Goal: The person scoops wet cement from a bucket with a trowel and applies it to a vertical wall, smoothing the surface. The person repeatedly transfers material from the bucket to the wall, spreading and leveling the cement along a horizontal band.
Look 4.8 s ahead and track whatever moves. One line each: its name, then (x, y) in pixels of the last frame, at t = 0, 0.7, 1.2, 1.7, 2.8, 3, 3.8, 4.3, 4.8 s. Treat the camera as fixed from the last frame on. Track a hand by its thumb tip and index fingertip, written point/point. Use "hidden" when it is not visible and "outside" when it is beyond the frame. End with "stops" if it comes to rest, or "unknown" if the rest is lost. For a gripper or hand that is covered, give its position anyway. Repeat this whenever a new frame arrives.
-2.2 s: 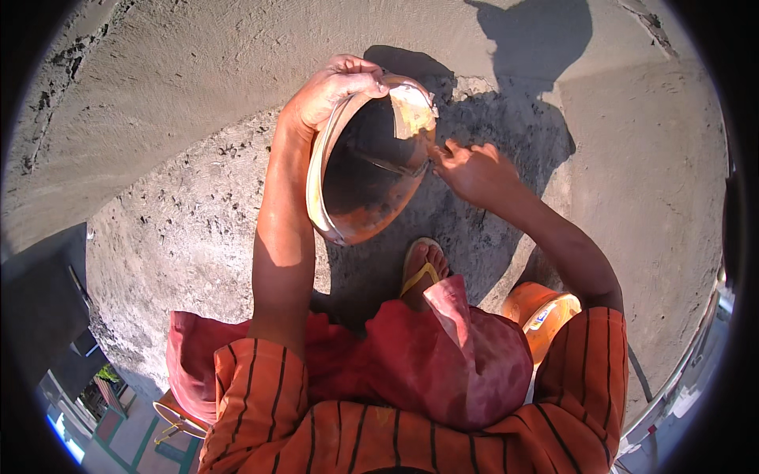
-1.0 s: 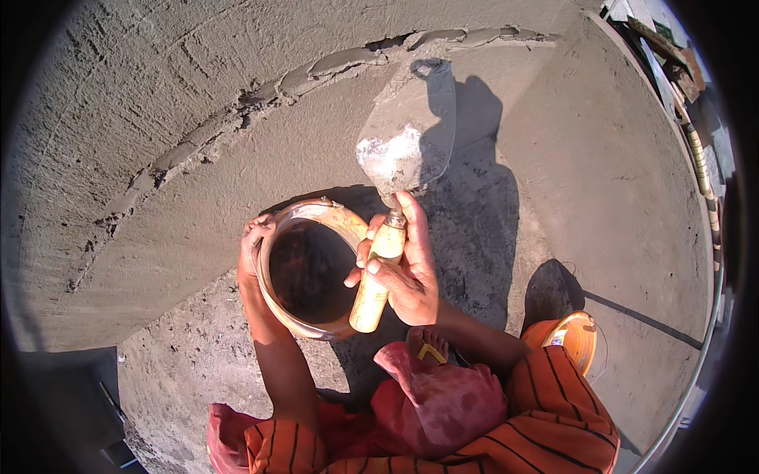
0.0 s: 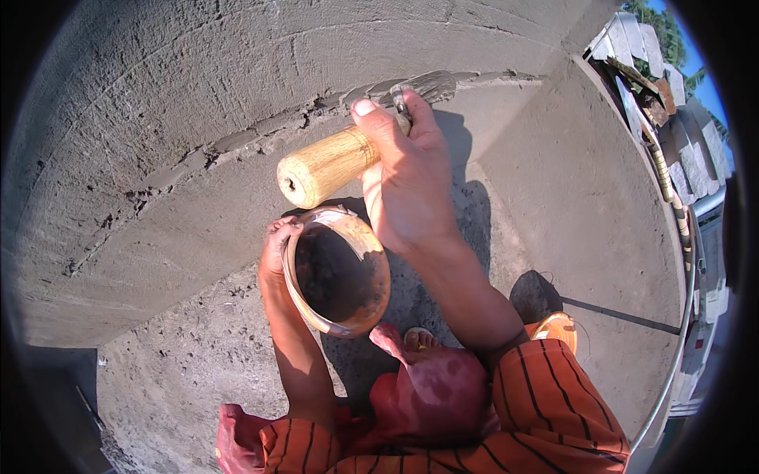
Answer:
orange cement-stained bucket: (336, 271) (330, 302) (327, 273) (313, 279) (322, 274) (327, 271) (330, 273) (303, 282) (238, 325)
wooden-handled trowel: (385, 124) (344, 165) (392, 279) (436, 236) (495, 207) (499, 211) (521, 244) (503, 292) (446, 269)
left hand: (299, 225)/(303, 223) (287, 223)/(295, 213) (266, 233)/(278, 229) (251, 250)/(262, 246) (257, 240)/(266, 240) (266, 233)/(275, 234) (276, 231)/(277, 235) (232, 243)/(236, 243) (166, 326)/(176, 312)
right hand: (359, 109)/(393, 95) (300, 224)/(352, 139) (406, 302)/(397, 290) (447, 243)/(444, 245) (496, 213)/(503, 214) (501, 217)/(510, 217) (510, 259)/(518, 258) (490, 297)/(488, 300) (453, 281)/(451, 289)

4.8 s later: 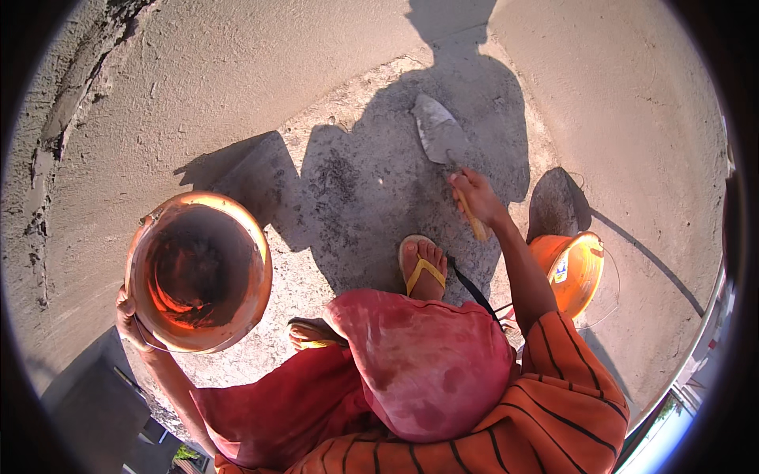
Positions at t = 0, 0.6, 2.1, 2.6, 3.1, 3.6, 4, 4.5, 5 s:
orange cement-stained bucket: (198, 273) (180, 299) (160, 333) (176, 298) (204, 289) (205, 288) (205, 289) (206, 303) (215, 283)
wooden-handled trowel: (449, 161) (368, 219) (289, 283) (349, 239) (301, 170) (293, 150) (245, 230) (265, 229) (233, 222)
left hand: (128, 304)/(133, 283) (132, 351)/(130, 326) (135, 392)/(129, 375) (137, 344)/(135, 325) (152, 319)/(154, 308) (160, 302)/(164, 305) (160, 310)/(163, 311) (167, 348)/(161, 322) (179, 270)/(179, 287)
right hand: (458, 178)/(457, 187) (385, 218)/(394, 218) (299, 286)/(307, 297) (366, 234)/(381, 231) (306, 165)/(323, 164) (297, 152)/(310, 150) (285, 238)/(271, 222) (273, 222)/(283, 227) (257, 232)/(249, 223)

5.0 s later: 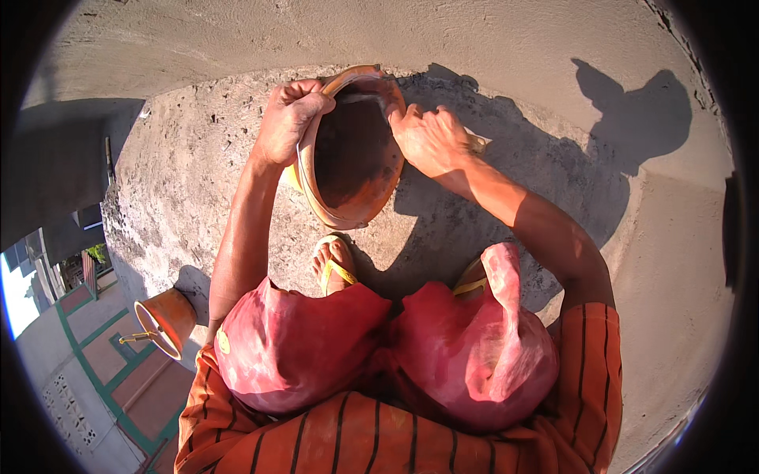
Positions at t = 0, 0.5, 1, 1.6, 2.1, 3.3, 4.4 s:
orange cement-stained bucket: (349, 147) (350, 161) (331, 167) (322, 145) (339, 160) (379, 147) (355, 130)
wooden-handled trowel: (397, 113) (391, 154) (331, 215) (364, 165) (378, 162) (461, 153) (527, 164)
left hand: (321, 100)/(304, 115) (337, 121)/(314, 129) (304, 126)/(292, 132) (272, 102)/(263, 115) (327, 115)/(305, 126) (362, 83)/(344, 97) (295, 92)/(290, 106)
right hand: (410, 142)/(410, 128) (395, 170)/(406, 169) (321, 230)/(330, 234) (364, 171)/(374, 188) (367, 161)/(381, 177) (494, 167)/(495, 146) (548, 192)/(561, 176)

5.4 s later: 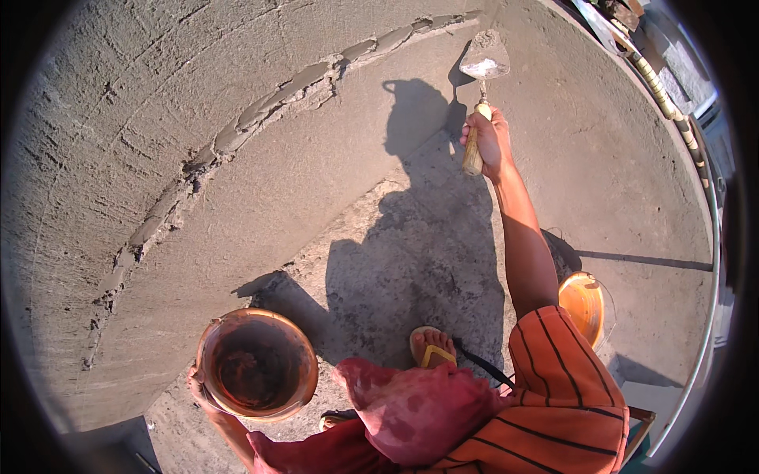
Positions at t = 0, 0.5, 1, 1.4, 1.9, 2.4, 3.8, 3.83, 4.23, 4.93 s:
orange cement-stained bucket: (256, 364) (255, 365) (267, 350) (286, 321) (292, 317) (291, 317) (286, 321) stops
wooden-handled trowel: (483, 88) (451, 60) (423, 106) (362, 273) (443, 63) (444, 104) (464, 168) (462, 166) (437, 184) (472, 163)
left hand: (209, 375)/(212, 384) (202, 364)/(205, 374) (207, 349)/(207, 359) (221, 329)/(223, 336) (226, 321)/(230, 326) (229, 320)/(229, 332) (221, 328)/(224, 330) (222, 327)/(225, 329) (221, 327)/(225, 332) (218, 333)/(221, 336)
right hand: (472, 118)/(477, 112) (437, 78)/(450, 80) (403, 142)/(431, 115) (399, 292)/(392, 269) (441, 76)/(444, 78) (438, 107)/(439, 108) (466, 177)/(471, 176) (461, 176)/(466, 177) (435, 200)/(433, 200) (470, 190)/(473, 183)

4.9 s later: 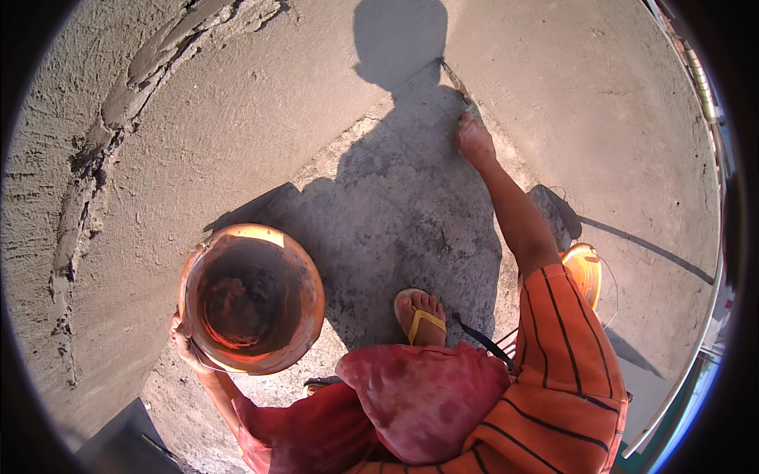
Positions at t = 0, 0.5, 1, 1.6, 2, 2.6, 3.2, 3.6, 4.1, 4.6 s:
orange cement-stained bucket: (251, 299) (251, 299) (249, 299) (252, 296) (236, 307) (242, 317) (239, 314) (236, 314) (238, 312) (243, 303)
wooden-handled trowel: (464, 101) (502, 170) (517, 233) (437, 226) (357, 209) (306, 258) (284, 315) (302, 283) (316, 250) (476, 42)
left hand: (182, 323)/(186, 325) (181, 325)/(186, 319) (173, 322)/(180, 314) (179, 325)/(184, 318) (180, 333)/(186, 338) (211, 313)/(210, 327) (191, 317)/(195, 328) (186, 323)/(190, 335) stops
right hand: (460, 131)/(464, 124) (480, 194)/(490, 187) (482, 242)/(498, 242) (420, 253)/(423, 242) (359, 235)/(357, 231) (338, 236)/(324, 229) (315, 305)/(301, 293) (331, 278)/(323, 265) (351, 281)/(346, 255) (445, 93)/(454, 57)

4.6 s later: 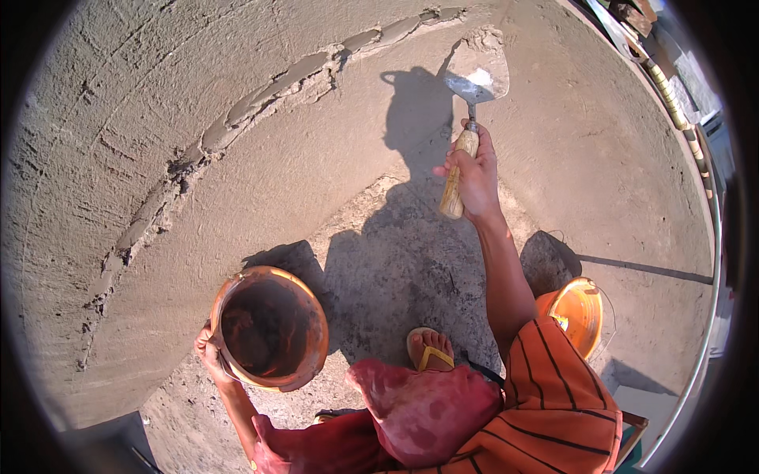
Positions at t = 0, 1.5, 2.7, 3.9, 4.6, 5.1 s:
wooden-handled trowel: (472, 109) (472, 96) (408, 97) (455, 81) (452, 195) (420, 212)
left hand: (214, 339)/(213, 351) (220, 342)/(218, 354) (212, 344)/(212, 355) (203, 347)/(205, 356) (198, 351)/(203, 354) (192, 356)/(200, 348)
right hand: (449, 154)/(456, 123) (454, 136)/(466, 110) (392, 142)/(396, 130) (454, 78)/(449, 90) (446, 220)/(451, 212) (418, 244)/(425, 229)

